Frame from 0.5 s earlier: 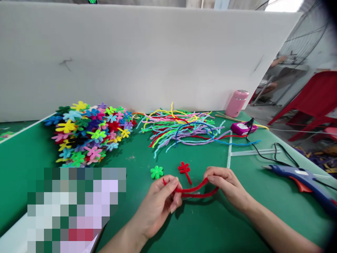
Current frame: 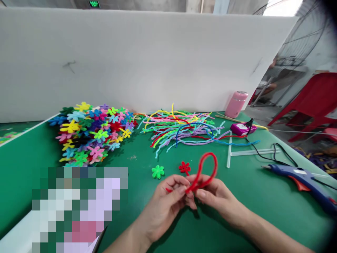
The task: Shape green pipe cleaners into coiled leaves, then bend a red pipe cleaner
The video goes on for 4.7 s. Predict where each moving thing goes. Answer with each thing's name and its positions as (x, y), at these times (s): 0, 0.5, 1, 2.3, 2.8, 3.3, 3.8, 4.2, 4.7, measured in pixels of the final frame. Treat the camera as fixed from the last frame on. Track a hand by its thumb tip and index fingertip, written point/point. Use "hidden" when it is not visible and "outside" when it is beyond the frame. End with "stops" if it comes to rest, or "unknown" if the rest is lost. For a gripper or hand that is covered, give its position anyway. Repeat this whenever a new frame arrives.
red pipe cleaner: (206, 156) (207, 152) (210, 160) (203, 164) (202, 164) (202, 162) (202, 161) (202, 159) (215, 183)
left hand: (186, 185)/(186, 185) (189, 185)/(189, 184) (199, 195)/(199, 213) (197, 197)/(195, 205) (199, 198)/(197, 208) (199, 195)/(199, 208) (201, 199)/(198, 212) (201, 199)/(196, 212) (210, 217)/(200, 227)
right hand: (198, 186)/(189, 181) (201, 181)/(193, 180) (202, 181)/(199, 187) (199, 190)/(192, 190) (198, 194)/(197, 198) (197, 190)/(198, 199) (199, 186)/(198, 193) (201, 183)/(200, 192) (225, 154)/(227, 162)

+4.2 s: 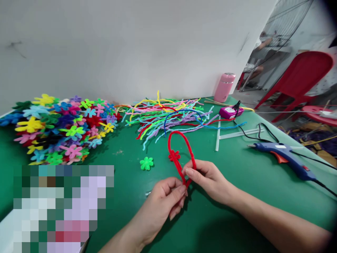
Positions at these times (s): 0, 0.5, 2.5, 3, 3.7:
red pipe cleaner: (189, 146) (201, 168) (199, 191) (190, 204) (179, 203)
left hand: (188, 185)/(184, 198) (197, 201)/(188, 211) (168, 195)/(177, 192) (186, 176)/(196, 188) (184, 182)/(188, 195)
right hand: (187, 170)/(186, 179) (210, 138)/(213, 146) (198, 152)/(202, 161) (185, 169)/(190, 178) (182, 178)/(176, 181)

